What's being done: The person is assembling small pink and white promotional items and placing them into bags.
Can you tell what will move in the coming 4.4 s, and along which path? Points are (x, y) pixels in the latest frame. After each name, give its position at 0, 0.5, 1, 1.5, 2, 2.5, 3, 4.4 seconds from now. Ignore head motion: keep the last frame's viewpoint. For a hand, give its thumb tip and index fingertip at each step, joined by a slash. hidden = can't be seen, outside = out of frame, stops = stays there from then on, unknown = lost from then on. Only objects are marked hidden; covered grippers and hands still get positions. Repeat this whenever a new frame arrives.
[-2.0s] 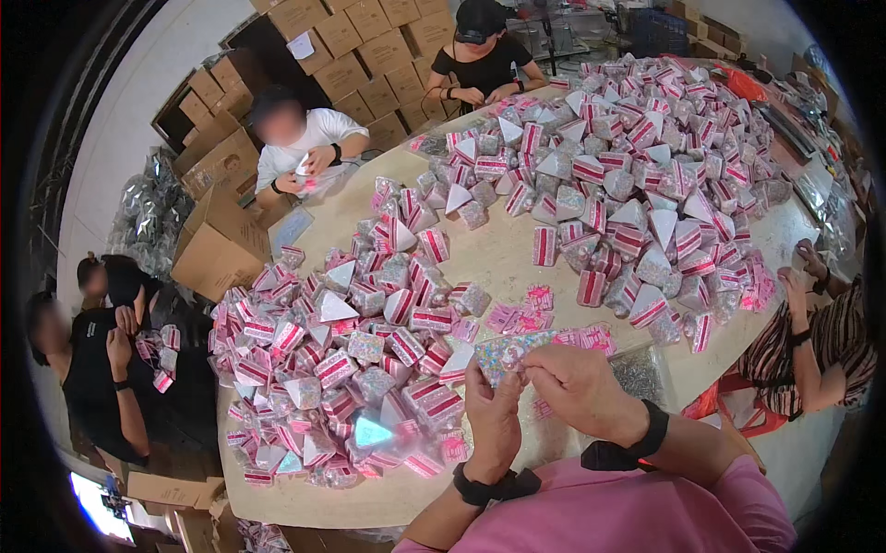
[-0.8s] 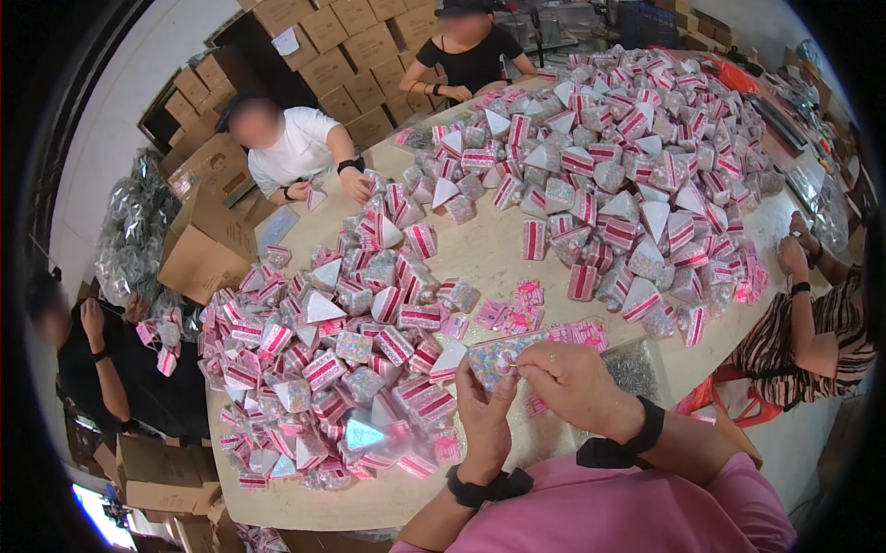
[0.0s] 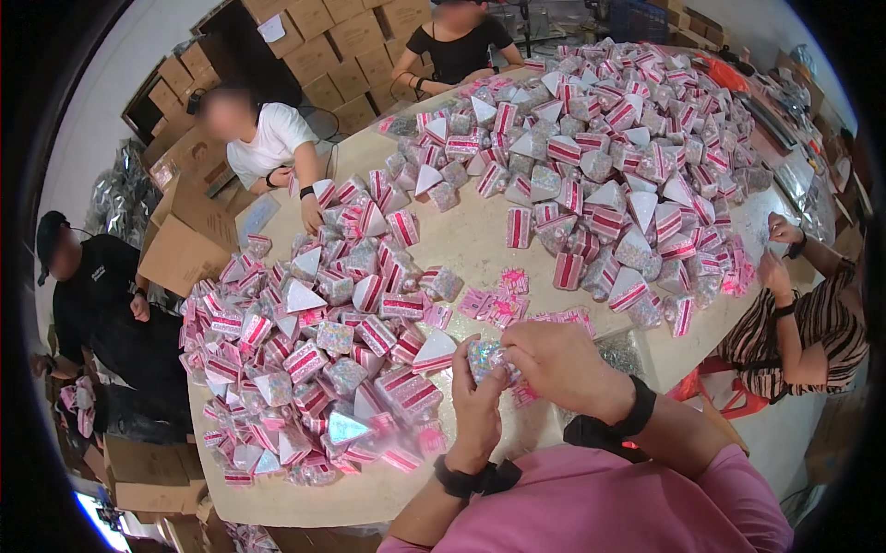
glittery cake-slice ornament with sprinkles: (489, 362) (485, 369) (487, 373) (482, 372) (494, 375) (494, 373) (496, 374) (478, 379)
left hand: (498, 366)/(481, 339) (493, 373)/(476, 338) (487, 372)/(476, 343) (494, 383)/(475, 338) (506, 396)/(494, 340) (511, 392)/(494, 340) (505, 387)/(494, 342) (538, 425)/(535, 390)
right hand: (511, 353)/(510, 344) (514, 365)/(514, 368) (512, 368)/(513, 372) (505, 366)/(505, 368) (502, 368)/(501, 368) (499, 361)/(500, 366) (499, 357)/(499, 364) (539, 406)/(516, 369)

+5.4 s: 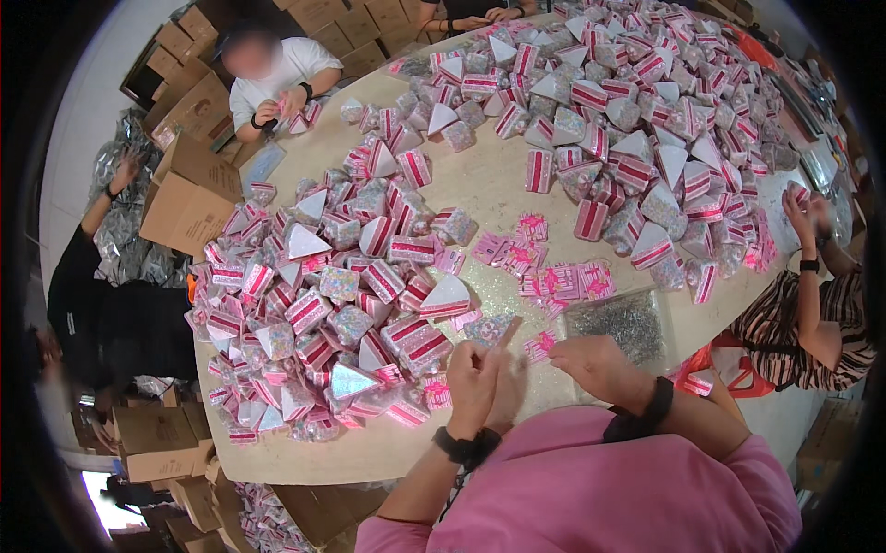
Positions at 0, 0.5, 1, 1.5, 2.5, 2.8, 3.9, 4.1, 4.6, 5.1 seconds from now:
glittery cake-slice ornament with sprinkles: (491, 330) (492, 332) (494, 322) (497, 319) (500, 321) (502, 320) stops
left hand: (503, 355)/(487, 355) (506, 341)/(471, 321) (502, 347)/(467, 301) (515, 343)/(463, 304) (515, 343)/(465, 309) (515, 342)/(469, 309) (509, 339)/(467, 306) stops
right hand: (557, 366)/(553, 359) (557, 356)/(554, 354) (537, 348)/(523, 334) (533, 350)/(522, 335) (535, 352)/(538, 340) (537, 350)/(540, 338) (531, 348)/(536, 337) (533, 345)/(538, 335) (537, 342)/(536, 332) (534, 337)/(535, 326)

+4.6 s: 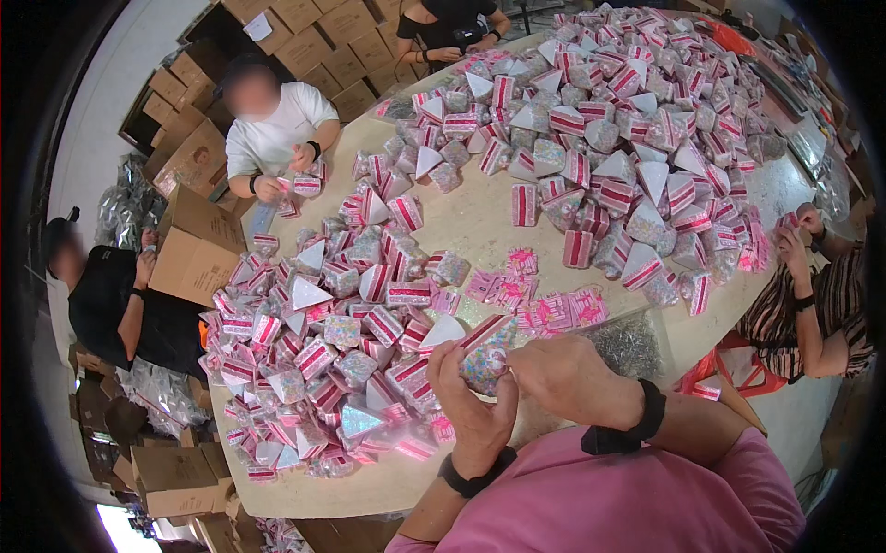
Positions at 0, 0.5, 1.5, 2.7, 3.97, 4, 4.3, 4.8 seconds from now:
glittery cake-slice ornament with sprinkles: (486, 355) (489, 354) (505, 361) (261, 384) (270, 392) stops
pink paper hang tag: hidden hidden hidden (538, 376) (516, 371) stops
left hand: (499, 376)/(460, 347) (501, 374)/(459, 344) (522, 373)/(485, 340) (273, 387)/(235, 386) (525, 383)/(507, 367) stops
right hand: (523, 378)/(522, 369) (521, 374)/(520, 363) (527, 359)/(530, 346) (609, 360)/(612, 361) (615, 359)/(614, 355) (613, 361)/(613, 357) (618, 358)/(619, 354) (624, 352)/(620, 350)

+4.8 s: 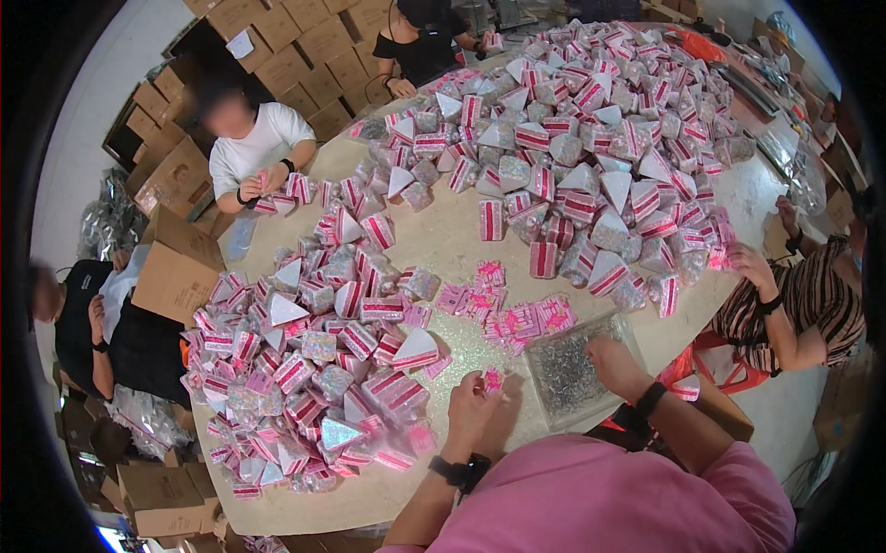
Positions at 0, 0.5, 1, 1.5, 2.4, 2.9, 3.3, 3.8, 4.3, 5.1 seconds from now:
pink paper hang tag: (493, 380) (497, 387) (475, 375) (463, 366) (516, 373) (512, 385) (523, 397) (534, 411) (553, 409) hidden
left hand: (499, 393)/(478, 374) (506, 398)/(485, 376) (481, 383)/(471, 362) (451, 377)/(460, 339) (525, 398)/(493, 348) (506, 398)/(479, 359) (501, 386)/(498, 377) (489, 387)/(486, 383) (499, 411)/(493, 387) (497, 387)/(501, 400)
right hand: (594, 356)/(591, 355) (592, 363)/(590, 359) (598, 362)/(597, 360) (594, 365)/(592, 366) (522, 350)/(521, 353) (508, 349)/(509, 350) (498, 365)/(500, 364) (496, 375)/(493, 382) (501, 390)/(506, 400) (511, 403)/(509, 392)

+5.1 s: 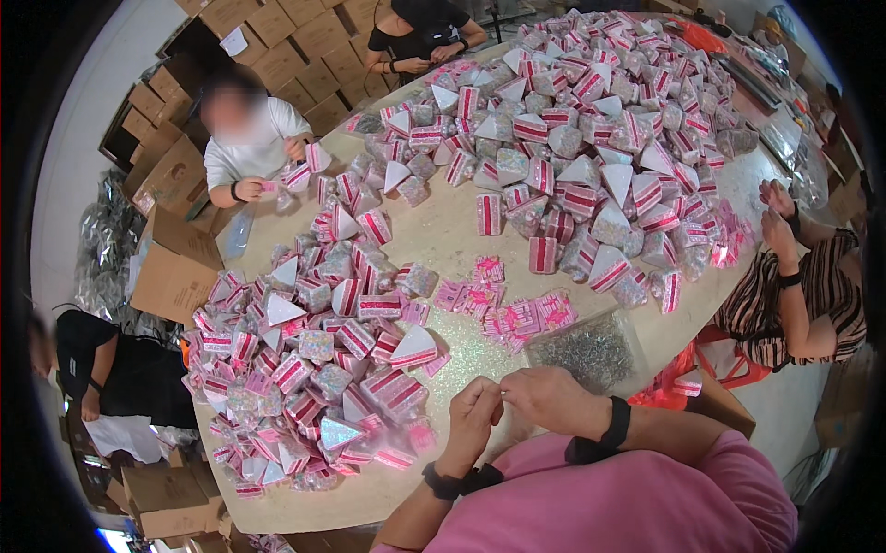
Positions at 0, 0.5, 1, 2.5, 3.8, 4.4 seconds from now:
glittery cake-slice ornament with red stripes: (543, 254) (543, 254) (543, 254) (483, 360) (461, 366) (458, 366)
left hand: (496, 386)/(500, 400) (485, 332)/(463, 308) (522, 304)/(496, 278) (476, 382)/(472, 342) (487, 384)/(436, 358) (485, 385)/(431, 360)
right hand: (510, 403)/(508, 392) (573, 367)/(571, 363) (601, 364)/(603, 362) (523, 365)/(511, 364) (515, 377)/(510, 371) (513, 375)/(512, 370)

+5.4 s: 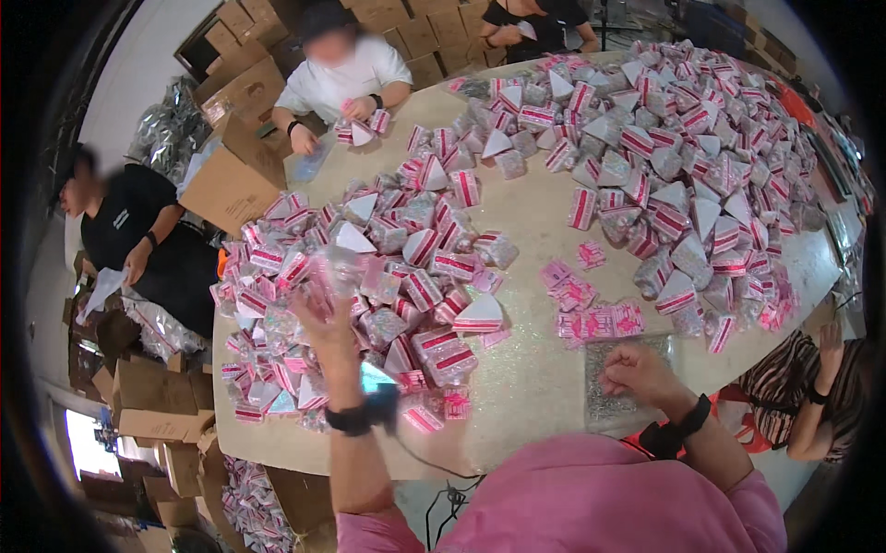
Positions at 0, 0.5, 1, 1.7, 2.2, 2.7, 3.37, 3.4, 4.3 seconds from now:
pink paper hang tag: hidden hidden (554, 274) (555, 273) (555, 270) (591, 332) (604, 362) (605, 363) (603, 381)
left hand: (347, 299)/(320, 292) (478, 392)/(475, 364) (516, 392)/(519, 358) (549, 284)/(543, 275) (555, 287)/(542, 268) (579, 349)/(580, 313) (584, 383)/(595, 348) (584, 384)/(595, 349) (585, 362)/(581, 363)
right hand: (608, 372)/(607, 373) (638, 394)/(640, 394) (627, 397)/(623, 389) (652, 383)/(651, 386) (643, 387)/(638, 387) (642, 384)/(636, 381) (619, 350)/(620, 348) (616, 350)/(617, 347) (600, 354)/(594, 354)

